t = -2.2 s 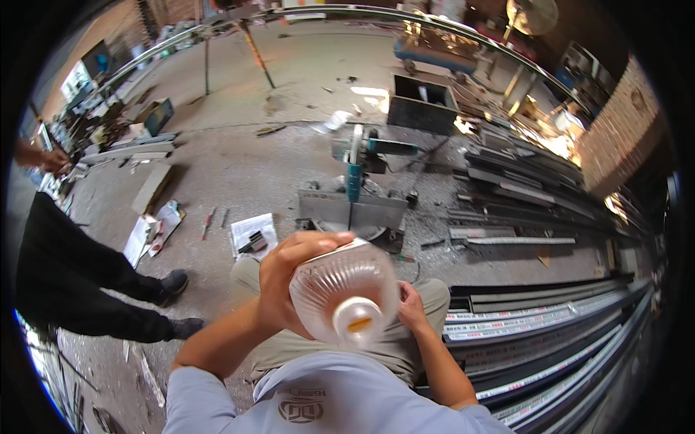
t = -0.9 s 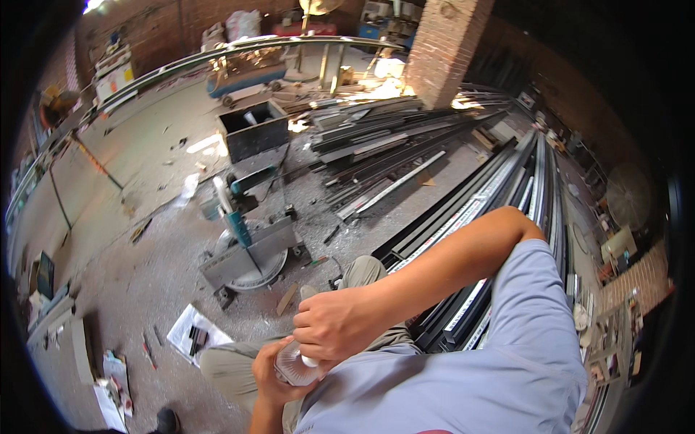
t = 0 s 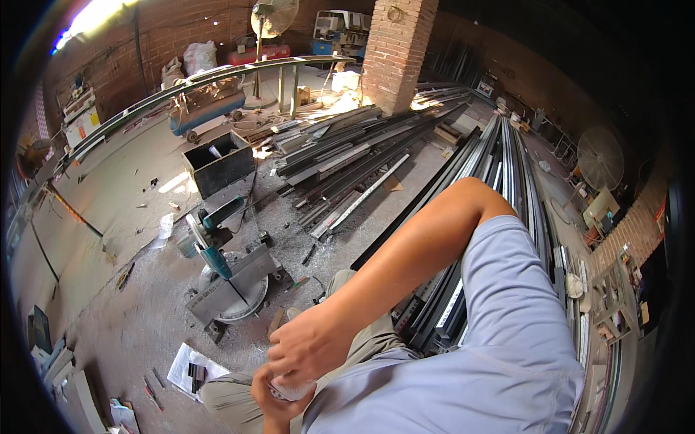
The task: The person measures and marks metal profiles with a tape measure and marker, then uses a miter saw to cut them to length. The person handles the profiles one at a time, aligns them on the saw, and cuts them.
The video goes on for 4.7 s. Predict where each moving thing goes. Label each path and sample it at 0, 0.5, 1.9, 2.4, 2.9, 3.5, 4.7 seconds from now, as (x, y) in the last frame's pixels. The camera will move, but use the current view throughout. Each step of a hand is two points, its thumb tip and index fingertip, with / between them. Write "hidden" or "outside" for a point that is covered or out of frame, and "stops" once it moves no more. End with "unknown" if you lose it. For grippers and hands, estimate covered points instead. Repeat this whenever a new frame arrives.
clear plastic drink bottle: (289, 387) (281, 385) (282, 371) (282, 370) (236, 399) outside hidden
white bottle cap: hidden hidden hidden hidden (228, 377) outside hidden
left hand: (312, 386)/(270, 364) (311, 382)/(270, 363) (306, 371)/(267, 358) (311, 373)/(273, 355) (265, 403)/(215, 400) outside (250, 418)/(232, 432)
right hand: (309, 378)/(278, 381) (299, 377)/(281, 368) (290, 362)/(259, 356) (289, 365)/(255, 385) (267, 335)/(234, 327) (336, 288)/(329, 284) (339, 303)/(333, 292)

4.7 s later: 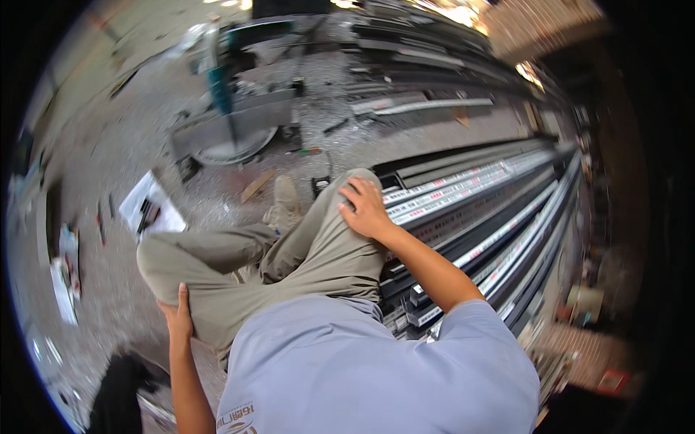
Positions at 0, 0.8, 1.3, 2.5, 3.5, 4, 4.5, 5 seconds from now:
long metal profile with white printed film: (462, 179) (460, 194) (476, 192) (517, 202) (508, 190) (492, 173) (443, 127) (339, 130)
left hand: (180, 289)/(158, 293) (171, 291)/(139, 291) (171, 281)/(147, 285) (313, 198)/(301, 210) (165, 296)/(147, 270) (174, 286)/(154, 255) (183, 198)/(163, 180) (203, 191)/(192, 174)
right hand: (344, 207)/(344, 190) (389, 238)/(391, 217) (401, 239)/(401, 225) (308, 244)/(319, 221) (433, 173)/(425, 172) (414, 157)/(407, 157) (319, 206)/(331, 186) (330, 215)/(336, 197)

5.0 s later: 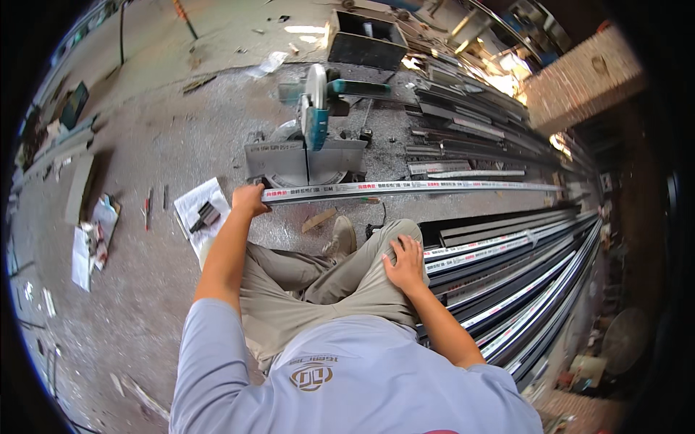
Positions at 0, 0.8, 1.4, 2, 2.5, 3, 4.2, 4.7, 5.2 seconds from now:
long metal profile with white printed film: (407, 187) (371, 193) (417, 181) (430, 182) (441, 179) (426, 174) (427, 154) stops
teal and silver miter saw: (315, 130) (315, 130) (315, 130) (315, 130) (315, 130) (315, 129) (311, 127) (299, 129) (303, 128)
left hand: (267, 212)/(259, 194) (250, 206)/(241, 200) (295, 202)/(292, 180) (269, 223)/(260, 203) (335, 88)/(320, 65) (357, 105)/(345, 88) (356, 102)/(344, 82) (342, 98)/(330, 81) (346, 100)/(335, 81)
right hand: (384, 257)/(391, 242) (390, 257)/(397, 243) (389, 257)/(395, 244) (380, 236)/(384, 225) (368, 199)/(382, 180) (361, 192)/(375, 166) (345, 163)/(352, 139) (344, 163)/(353, 139) (343, 163)/(359, 145)

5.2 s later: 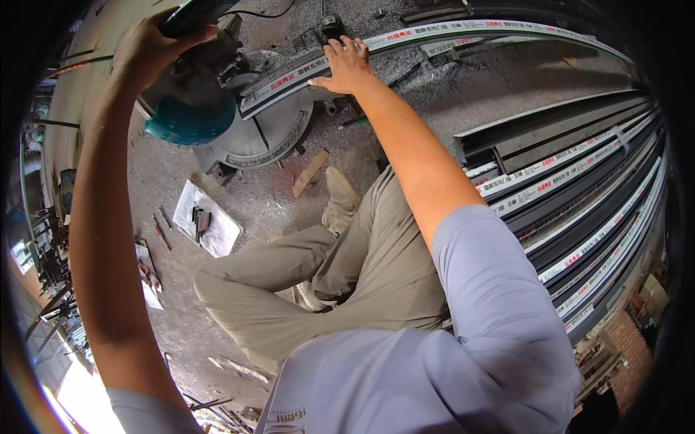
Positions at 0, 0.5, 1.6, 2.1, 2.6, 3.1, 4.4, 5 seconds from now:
long metal profile with white printed film: (434, 30) (436, 31) (482, 25) (480, 26) (483, 27) (456, 31) (469, 60) (469, 60)
teal and silver miter saw: (204, 100) (219, 101) (235, 99) (234, 104) (242, 113) (221, 99) (205, 102) (205, 102)
left hand: (207, 38)/(190, 20) (236, 62)/(212, 51) (264, 124)/(250, 114) (271, 135)/(261, 120) (291, 153)/(287, 132) (250, 87)/(231, 65) (131, 50)/(120, 39) (257, 117)/(250, 113)
right hand: (314, 81)/(328, 45) (308, 84)/(324, 45) (303, 82)/(320, 47) (304, 82)/(320, 47) (304, 82)/(321, 47) (312, 81)/(327, 47) (409, 195)/(421, 157) (413, 175)/(416, 147)

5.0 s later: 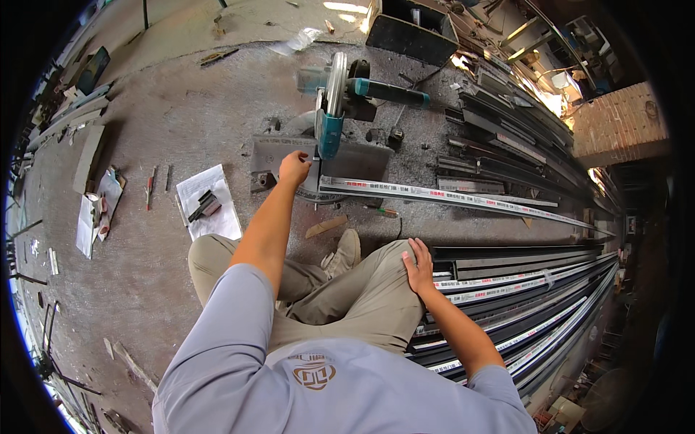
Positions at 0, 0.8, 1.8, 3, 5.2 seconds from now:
long metal profile with white printed film: (456, 197) (456, 197) (456, 197) (398, 189) (401, 185)
small metal offcut: (308, 159) (255, 80) hidden hidden hidden
left hand: (310, 162)/(305, 155) (249, 92)/(244, 82) (222, 284)/(193, 260) (234, 274)/(207, 249) (218, 282)/(193, 256)
right hand: (403, 256)/(410, 240) (398, 249)/(405, 237) (391, 217)/(404, 202) (338, 194)/(343, 173) (397, 224)/(394, 210)

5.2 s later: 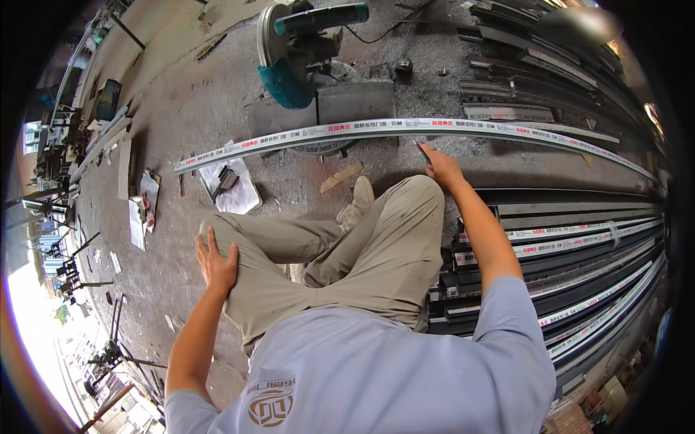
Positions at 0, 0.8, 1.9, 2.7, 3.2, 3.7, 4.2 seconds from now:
long metal profile with white printed film: (424, 125) (424, 125) (424, 125) (348, 142) (335, 241) (313, 244) (274, 272)
green marker pen: (424, 153) (444, 185) (453, 215) (451, 211) (418, 224) (329, 246) (348, 260)
black tape measure: hidden (432, 180) (438, 215) (444, 202) (445, 222) (346, 249) (326, 265)
left hand: (233, 247)/(208, 228) (227, 242)/(205, 225) (274, 178)/(256, 160) (306, 163)/(299, 146) (301, 263)/(291, 240) (307, 261)/(295, 240) (269, 259)/(267, 253)
right hand: (429, 166)/(422, 150) (440, 175)/(445, 177) (430, 217)/(452, 202) (432, 201)/(455, 194) (470, 216)/(455, 196) (338, 236)/(345, 220) (345, 263)/(341, 240)

